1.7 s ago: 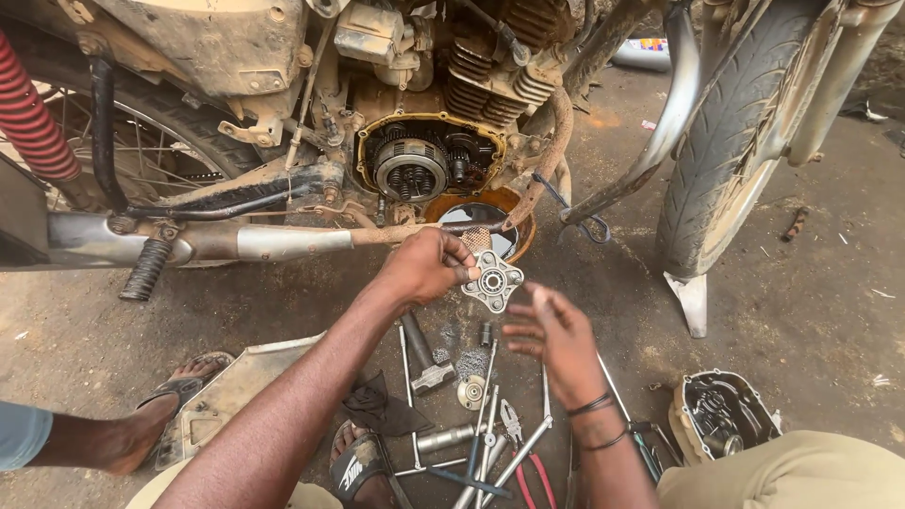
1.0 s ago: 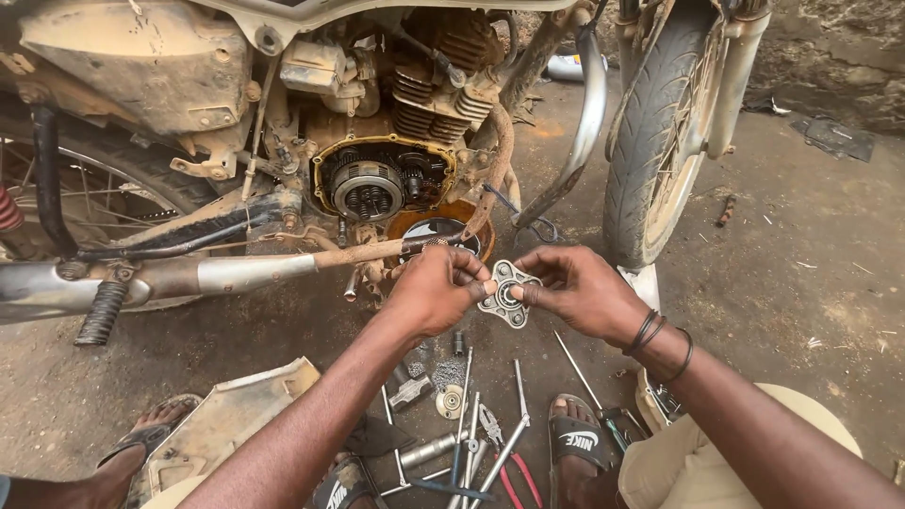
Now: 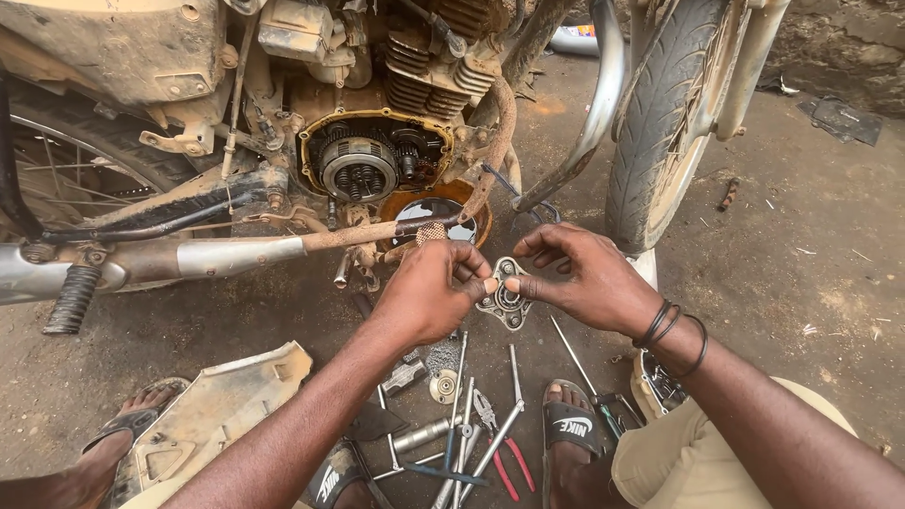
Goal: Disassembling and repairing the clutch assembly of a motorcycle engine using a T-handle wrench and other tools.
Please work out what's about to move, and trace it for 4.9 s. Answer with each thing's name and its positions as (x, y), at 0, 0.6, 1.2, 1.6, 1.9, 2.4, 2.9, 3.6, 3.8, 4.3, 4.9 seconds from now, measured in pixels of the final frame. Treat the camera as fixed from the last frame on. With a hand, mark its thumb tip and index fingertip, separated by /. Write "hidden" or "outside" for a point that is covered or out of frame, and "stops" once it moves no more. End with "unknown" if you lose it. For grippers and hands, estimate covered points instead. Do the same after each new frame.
silver clutch lifter plate with bearing: (506, 293) (580, 265) hidden hidden hidden hidden hidden hidden hidden hidden hidden
dark clutch coil springs: hidden hidden hidden hidden hidden hidden hidden (370, 309) (370, 309) (426, 343) (456, 363)
left hand: (491, 288)/(483, 283) (537, 254)/(522, 237) (362, 304)/(357, 271) (422, 431)/(428, 361) (422, 433)/(428, 359) (421, 433)/(425, 371) (410, 402)/(412, 340) (414, 415)/(419, 354) (421, 432)/(425, 375) (469, 474)/(476, 411) (465, 494)/(474, 435)
right hand: (511, 289)/(519, 253) (581, 303)/(584, 224) (662, 416)/(688, 399) (647, 385)/(652, 371) (651, 361)/(652, 346) (456, 259)/(449, 234) (380, 211)/(391, 202) (370, 206)/(386, 208) (388, 205)/(394, 202) (445, 312)/(414, 318) (468, 345)/(444, 346)

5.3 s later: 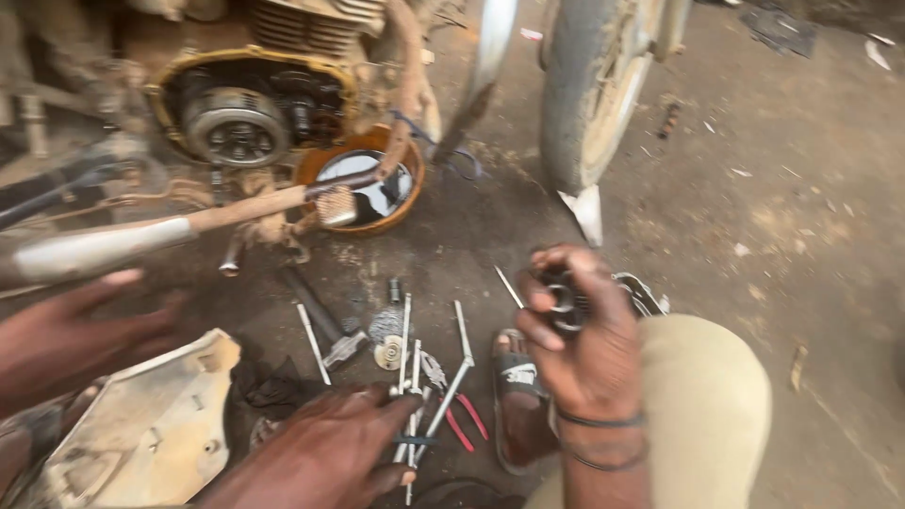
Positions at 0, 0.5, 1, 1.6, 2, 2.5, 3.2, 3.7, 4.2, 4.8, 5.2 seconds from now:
dark clutch coil springs: (564, 300) (681, 352) hidden hidden hidden hidden hidden hidden hidden hidden hidden
dark cloth rag: (269, 385) (269, 385) hidden hidden hidden hidden (254, 336) (294, 272) (327, 234) (382, 215) (413, 167)
left hand: (387, 483)/(400, 401) (350, 452)/(352, 390) (370, 443)/(370, 372) (326, 427)/(311, 337) (249, 374)/(245, 297) (191, 357)/(177, 300) (199, 290)/(206, 310) (184, 277)/(273, 292) (237, 295)/(267, 252) (309, 276)/(259, 225) (346, 295)/(261, 210)
right hand: (586, 266)/(563, 263) (680, 330)/(671, 329) (612, 300)/(614, 287) (428, 350)/(391, 334) (339, 364)/(331, 356) (226, 342)/(226, 333) (202, 305)/(188, 284) (234, 302)/(235, 291) (226, 286)/(229, 255) (255, 282)/(247, 237) (317, 271)/(290, 233)

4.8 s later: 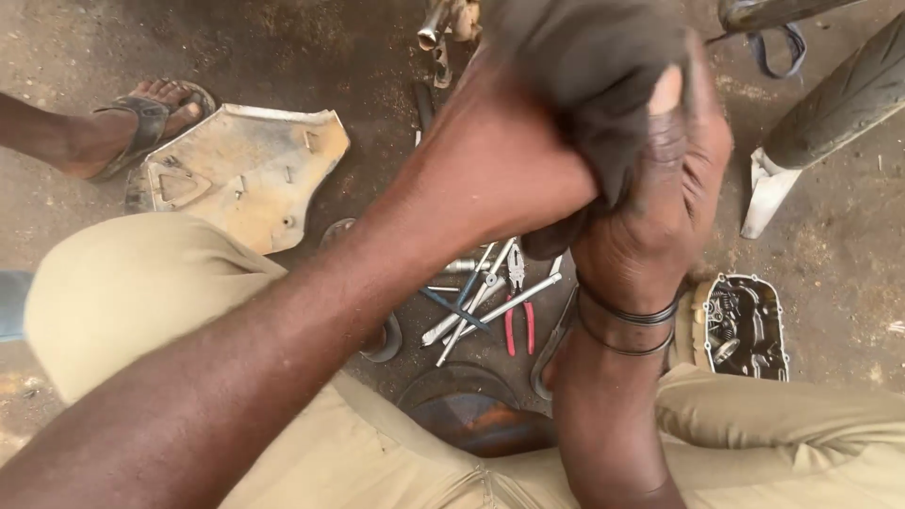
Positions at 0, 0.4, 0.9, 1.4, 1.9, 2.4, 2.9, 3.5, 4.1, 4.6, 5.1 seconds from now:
dark cloth rag: (594, 78) (664, 35) (560, 16) (482, 60) (620, 109) (646, 92) (466, 153) (602, 111) (656, 185) (672, 183) (604, 214)
left hand: (620, 132)/(616, 28) (780, 204)/(694, 7) (587, 171)/outside (597, 119)/outside (624, 240)/outside (779, 298)/outside (528, 118)/(558, 128) (578, 147)/outside (591, 169)/(598, 47) unknown
right hand: (633, 116)/(599, 38) (677, 136)/(614, 58) (628, 17)/outside (513, 149)/(531, 75) (664, 65)/(612, 32) (615, 100)/(591, 68) (615, 152)/(536, 77) (616, 159)/(614, 59) (674, 159)/(677, 118) (692, 143)/(714, 124) (716, 107)/(708, 88)

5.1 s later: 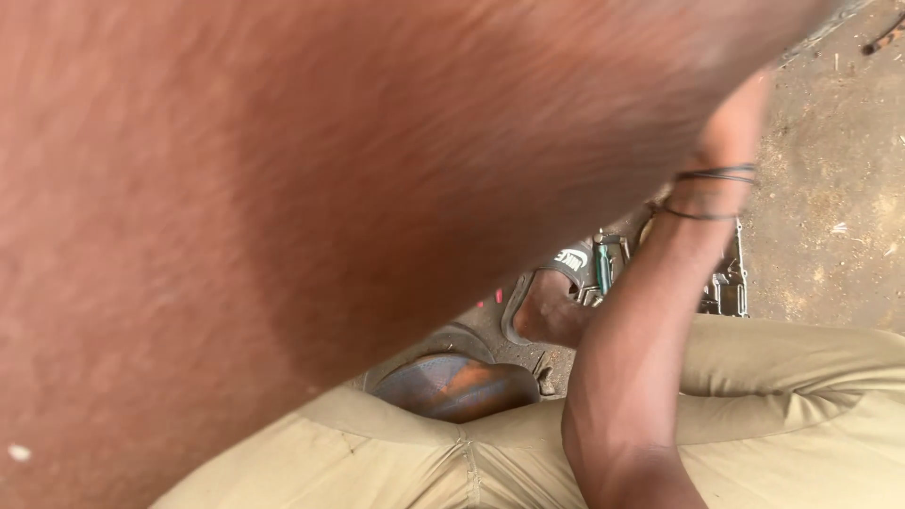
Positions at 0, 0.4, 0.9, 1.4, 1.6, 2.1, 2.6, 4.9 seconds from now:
dark cloth rag: (584, 165) (534, 194) (478, 226) (478, 226) (478, 226) hidden hidden hidden
steel punch: (537, 181) (534, 165) (531, 144) outside outside outside hidden outside
right hand: (702, 46)/(692, 27) (541, 193)/(554, 187) (520, 162)/(533, 155) (403, 91)/(404, 47) (427, 98)/(417, 83) (403, 100)/(392, 100) (413, 121)/(406, 114) unknown

